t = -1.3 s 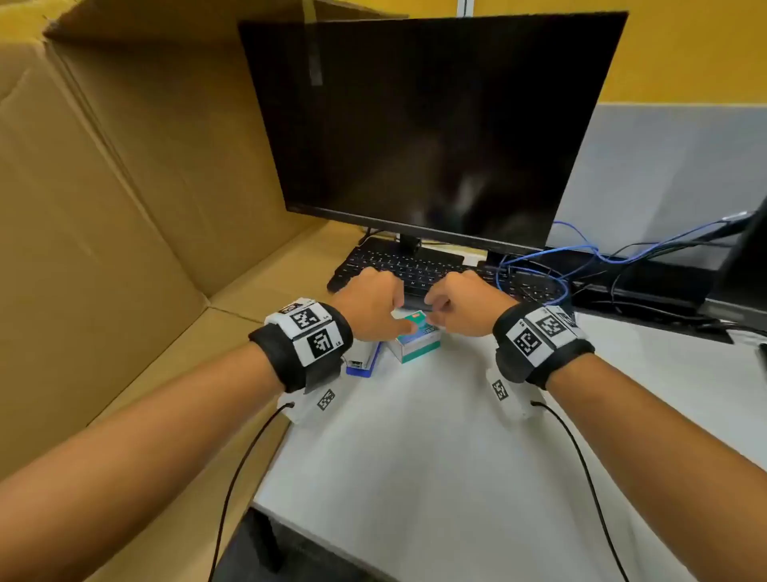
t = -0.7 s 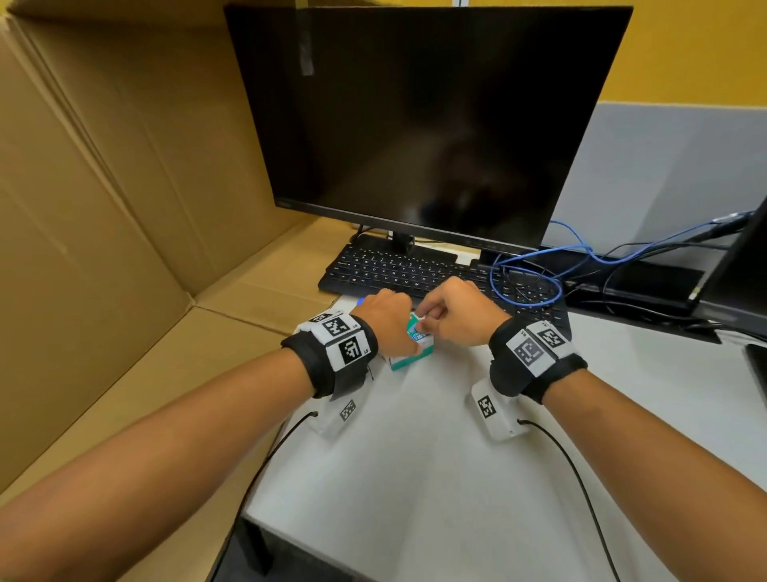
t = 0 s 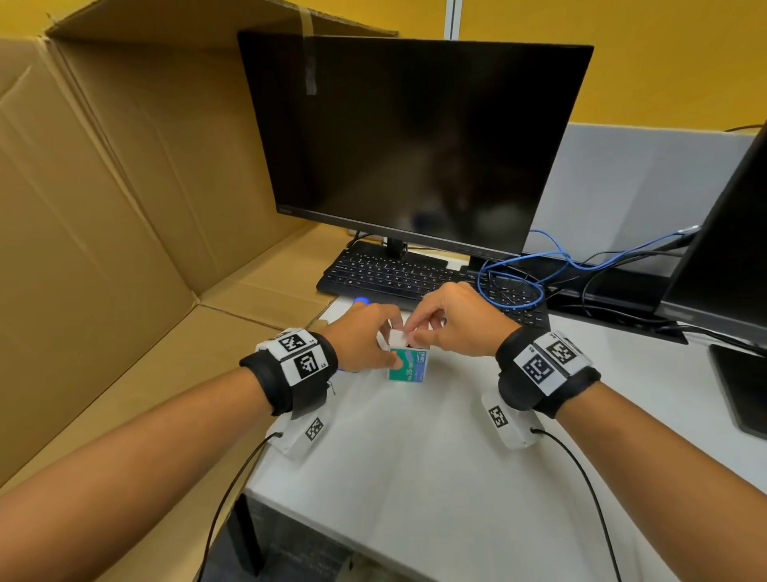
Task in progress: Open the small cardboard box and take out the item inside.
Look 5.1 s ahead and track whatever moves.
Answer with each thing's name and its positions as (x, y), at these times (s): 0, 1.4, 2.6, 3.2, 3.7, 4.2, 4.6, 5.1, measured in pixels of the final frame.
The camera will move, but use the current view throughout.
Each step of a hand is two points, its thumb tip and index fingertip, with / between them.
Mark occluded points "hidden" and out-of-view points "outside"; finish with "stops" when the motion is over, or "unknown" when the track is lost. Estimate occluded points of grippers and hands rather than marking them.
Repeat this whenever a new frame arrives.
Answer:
small teal and white staple box: (409, 362) (405, 359) (405, 360) (405, 362) (484, 353) stops
strip of metal staples: hidden hidden hidden hidden (400, 318) (402, 325) (400, 329) (428, 320)
left hand: (401, 361)/(401, 331) (401, 362)/(405, 331) (398, 358)/(380, 344) (397, 358)/(381, 344) (407, 327)/(396, 313) (396, 320)/(400, 322) (407, 349)/(403, 317) (437, 348)/(430, 324)
right hand: (410, 335)/(403, 334) (422, 332)/(423, 338) (405, 340)/(400, 342) (402, 339)/(405, 339) (406, 331)/(407, 329) (405, 333)/(405, 324) (406, 335)/(402, 328) (431, 328)/(429, 321)

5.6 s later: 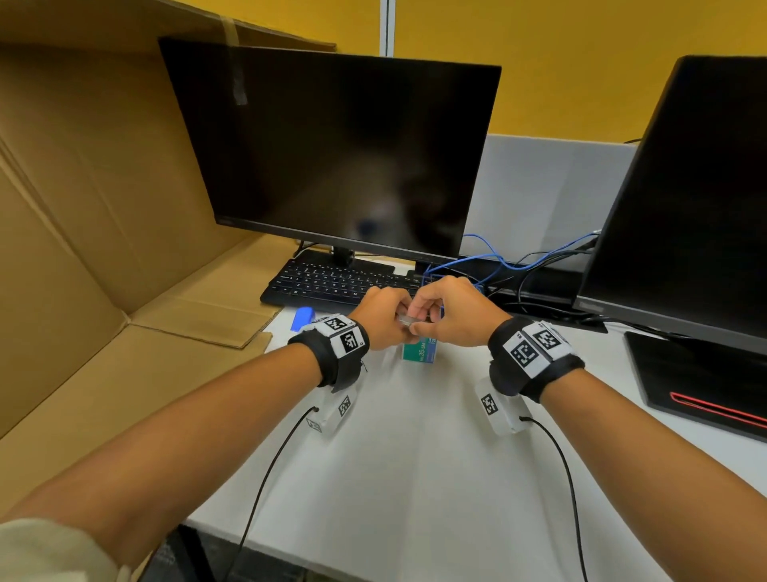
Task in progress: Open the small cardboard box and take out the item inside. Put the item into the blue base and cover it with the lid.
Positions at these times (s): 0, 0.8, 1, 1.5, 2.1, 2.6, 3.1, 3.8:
blue stapler: (301, 330) (297, 355) (296, 350) (328, 362) (338, 373) (352, 372) (325, 373) (319, 380)
strip of metal staples: (407, 320) (382, 323) (380, 325) (386, 334) (382, 372) (384, 389) stops
left hand: (417, 343)/(413, 318) (317, 323)/(311, 297) (307, 332)/(290, 312) (320, 359)/(335, 340) (329, 363)/(344, 349) (352, 374)/(366, 342) (329, 343)/(332, 323) (274, 350)/(275, 325)
right hand: (412, 329)/(411, 322) (384, 329)/(386, 324) (381, 333)/(384, 328) (385, 342)/(386, 336) (386, 384)/(384, 377) (385, 399)/(383, 393) stops

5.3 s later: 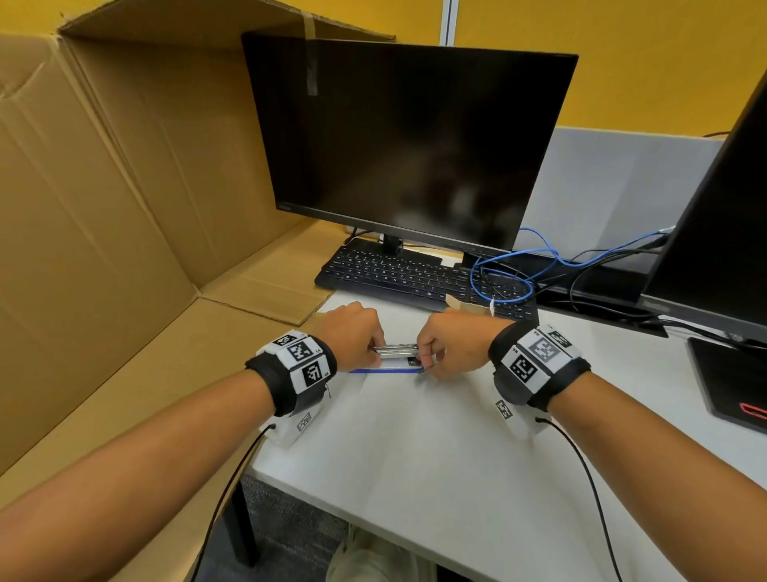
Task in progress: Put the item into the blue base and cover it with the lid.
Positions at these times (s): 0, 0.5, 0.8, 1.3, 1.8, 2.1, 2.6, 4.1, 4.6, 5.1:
strip of metal staples: (430, 364) (405, 341) (394, 345) (389, 347) (392, 349) (392, 348) (392, 348) hidden hidden hidden
left hand: (379, 359)/(382, 351) (381, 361)/(382, 351) (382, 361)/(382, 351) (382, 359)/(382, 349) (381, 363)/(382, 349) (381, 363)/(378, 351) (372, 370)/(374, 351) (352, 349)/(349, 316) (386, 348)/(377, 318) (399, 356)/(396, 329)
right hand: (435, 372)/(429, 372) (407, 343)/(406, 344) (398, 344)/(397, 344) (396, 348)/(396, 344) (393, 358)/(391, 349) (389, 358)/(372, 348) (412, 352)/(402, 351) (412, 352)/(403, 349) (414, 350)/(404, 352) (417, 353)/(412, 324)

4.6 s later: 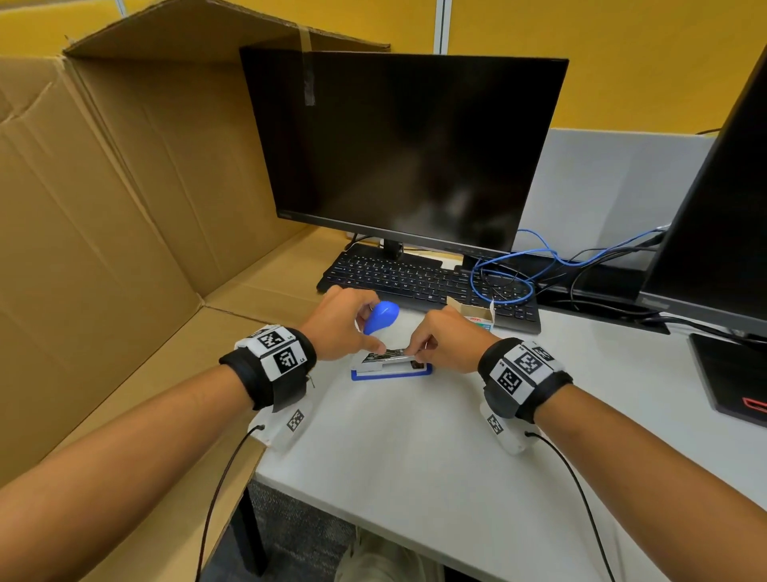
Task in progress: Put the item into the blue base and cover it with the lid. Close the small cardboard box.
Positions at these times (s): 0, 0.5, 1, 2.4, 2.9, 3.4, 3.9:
small teal and white staple box: (475, 319) (475, 319) (475, 319) (451, 328) (412, 320) stops
blue stapler: (388, 356) (393, 355) (395, 359) (368, 348) (367, 348) (367, 347) (365, 357)
left hand: (388, 351)/(378, 323) (402, 360)/(398, 333) (404, 364)/(403, 344) (378, 340)/(363, 330) (380, 338)/(363, 326) (385, 339)/(362, 326) (401, 320)/(395, 286)
right hand: (417, 353)/(407, 356) (419, 356)/(413, 328) (417, 367)/(416, 350) (460, 324)/(441, 297) (418, 318)/(405, 286) (418, 318)/(403, 287) (420, 318)/(429, 289)

